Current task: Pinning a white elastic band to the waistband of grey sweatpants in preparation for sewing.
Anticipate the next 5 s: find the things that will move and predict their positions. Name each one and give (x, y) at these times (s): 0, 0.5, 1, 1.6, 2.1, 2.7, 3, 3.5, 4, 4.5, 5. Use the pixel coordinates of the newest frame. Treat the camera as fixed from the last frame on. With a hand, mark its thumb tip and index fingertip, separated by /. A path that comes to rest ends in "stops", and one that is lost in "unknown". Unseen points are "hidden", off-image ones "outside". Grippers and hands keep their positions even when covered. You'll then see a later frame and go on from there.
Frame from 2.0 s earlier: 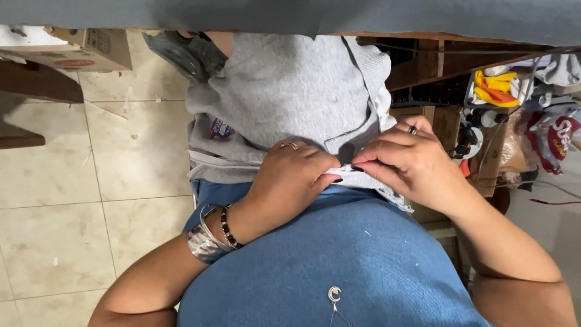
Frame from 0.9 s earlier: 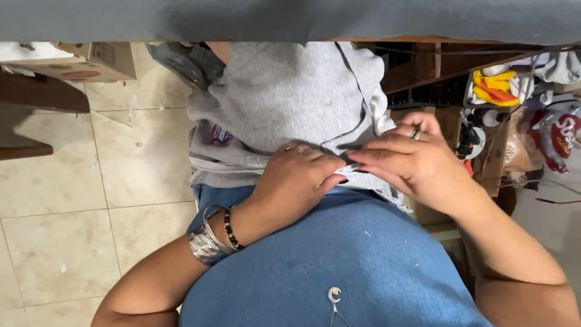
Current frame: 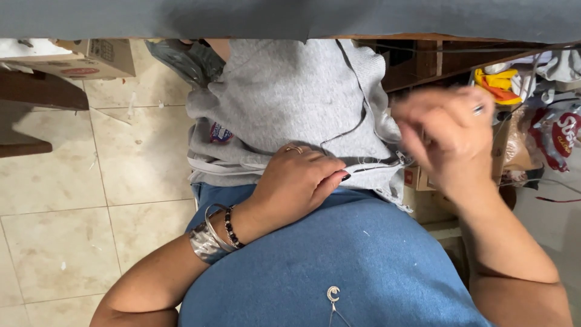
white band: (350, 170) (351, 171) (352, 173) (354, 171) (349, 171) (350, 169) (345, 167) (340, 168) (322, 168) (332, 166) (327, 164)
left hand: (344, 174)/(340, 173) (343, 176)/(344, 172) (343, 175)/(336, 180) (338, 186)/(350, 162) (337, 176)/(333, 167) (340, 173)/(336, 166) (339, 173)/(338, 162) (327, 168)/(337, 159) (306, 133)/(301, 134) (321, 175)/(318, 173) (316, 181)/(315, 181)
right hand: (399, 113)/(400, 110) (362, 165)/(365, 162) (375, 171)/(370, 165) (379, 194)/(373, 157) (359, 178)/(358, 164) (356, 180)/(359, 166) (348, 176)/(350, 163) (349, 176)/(352, 165) (348, 179)/(352, 168) (347, 177)/(351, 172) (343, 179)/(350, 169)

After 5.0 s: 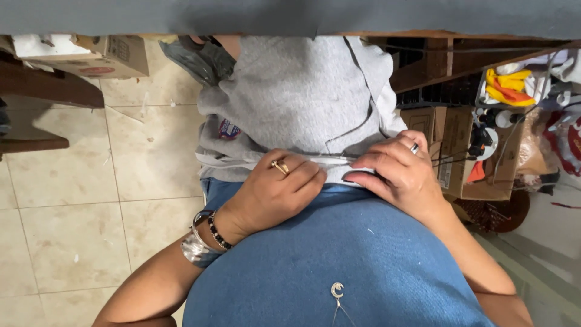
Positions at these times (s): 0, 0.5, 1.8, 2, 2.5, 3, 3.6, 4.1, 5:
grey sweat garment: (300, 112) (301, 112) (293, 113) (289, 116) (285, 118) stops
white band: (332, 161) (341, 165) (335, 159) (334, 162) (335, 161) (326, 165) (325, 161) (323, 164) (319, 158)
left hand: (321, 177)/(320, 176) (332, 176)/(328, 177) (330, 165)/(317, 169) (328, 165)/(318, 171) (328, 173)/(315, 172) (322, 169)/(311, 169) (317, 176)/(311, 163) (315, 167)/(306, 172) (297, 164)/(296, 169)
right hand: (348, 176)/(355, 166) (353, 179)/(359, 176) (349, 169)/(352, 162) (344, 169)/(347, 167) (410, 114)/(422, 134) (334, 167)/(332, 163) (401, 125)/(410, 141) (329, 172)/(329, 163) (335, 164)/(339, 158)

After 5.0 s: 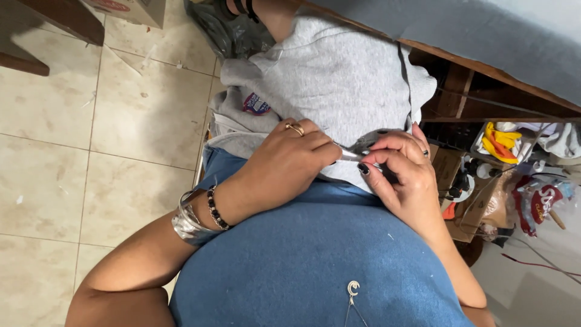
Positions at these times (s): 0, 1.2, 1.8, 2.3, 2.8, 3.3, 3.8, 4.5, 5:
grey sweat garment: (325, 109) (323, 109) (323, 109) (327, 109) (327, 111) (320, 106) (327, 106) (346, 110) (344, 109)
white band: (349, 155) (346, 154) (346, 155) (344, 159) (324, 149) (305, 139) (330, 150) (357, 180) (362, 176)
left hand: (327, 155)/(323, 160) (328, 155)/(330, 159) (332, 157)/(331, 158) (332, 170)/(332, 172) (290, 146)/(295, 148) (278, 146)/(265, 134) (290, 140)/(310, 135) (342, 175)/(340, 167) (342, 156)/(351, 161)
right hand: (362, 166)/(366, 161) (425, 130)/(430, 154) (367, 150)/(365, 156) (469, 130)/(476, 107) (365, 179)/(368, 167) (366, 169)/(372, 168) (372, 186)/(372, 174) (384, 189)/(389, 184) (380, 189)/(387, 177)

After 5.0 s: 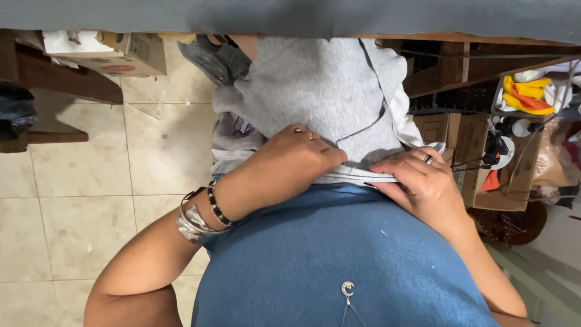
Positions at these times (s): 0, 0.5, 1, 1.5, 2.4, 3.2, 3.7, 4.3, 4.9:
grey sweat garment: (314, 113) (309, 114) (306, 113) (308, 113) (309, 113) (302, 114) (294, 116) stops
white band: (348, 173) (347, 171) (346, 168) (337, 166) (349, 169) (330, 168) (323, 167) (327, 165) (329, 164)
left hand: (324, 158)/(334, 160) (333, 166)/(331, 167) (334, 168)/(330, 168) (320, 154)/(325, 149) (334, 153)/(334, 159) (314, 162)/(316, 163) (317, 163)/(309, 166) (314, 162)/(311, 166) (314, 160)/(318, 161)
right hand: (369, 182)/(373, 169) (345, 183)/(348, 165) (347, 180)/(344, 163) (348, 179)/(347, 167) (347, 181)/(346, 165) (348, 180)/(345, 166) (327, 166)/(328, 160) (339, 160)/(337, 158) (341, 165)/(343, 160)

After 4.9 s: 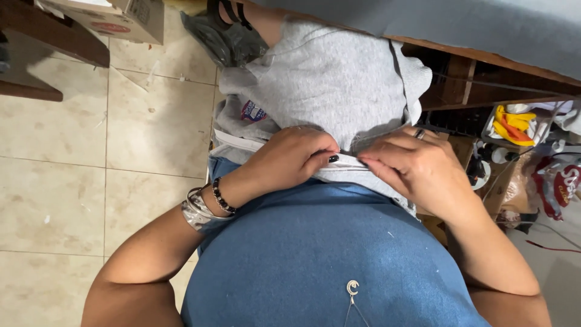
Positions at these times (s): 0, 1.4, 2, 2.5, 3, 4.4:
white band: (346, 162) (348, 166) (354, 163) (356, 164) (358, 164) (341, 155)
needle and thread: hidden hidden hidden (508, 183) (457, 179) hidden
left hand: (331, 156)/(332, 158) (340, 158)/(341, 161) (337, 157)/(341, 163) (339, 157)/(342, 166) (344, 157)/(343, 163) (318, 148)/(315, 156)
right hand: (361, 164)/(362, 160) (360, 164)/(359, 163) (395, 171)/(390, 168) (548, 175)/(537, 175) (504, 186)/(496, 174) (507, 132)/(519, 124)

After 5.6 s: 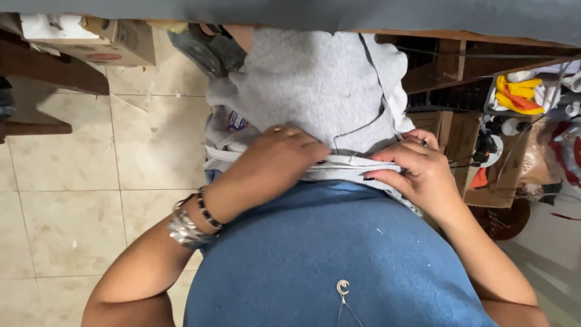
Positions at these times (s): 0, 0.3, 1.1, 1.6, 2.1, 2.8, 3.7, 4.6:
white band: (338, 161) (357, 165) (350, 164) (349, 163) (348, 166) (343, 167) (323, 161) (334, 164)
left hand: (316, 161)/(323, 161) (345, 164)/(341, 168) (337, 170)/(334, 162) (337, 172)/(335, 167) (326, 163)/(331, 170) (327, 169)/(336, 156) (304, 162)/(304, 159) (323, 170)/(329, 151)
right hand: (367, 179)/(374, 162) (367, 180)/(372, 164) (366, 179)/(367, 164) (357, 179)/(361, 157) (351, 180)/(355, 163) (350, 179)/(350, 167) (347, 175)/(355, 163) (351, 174)/(356, 162)

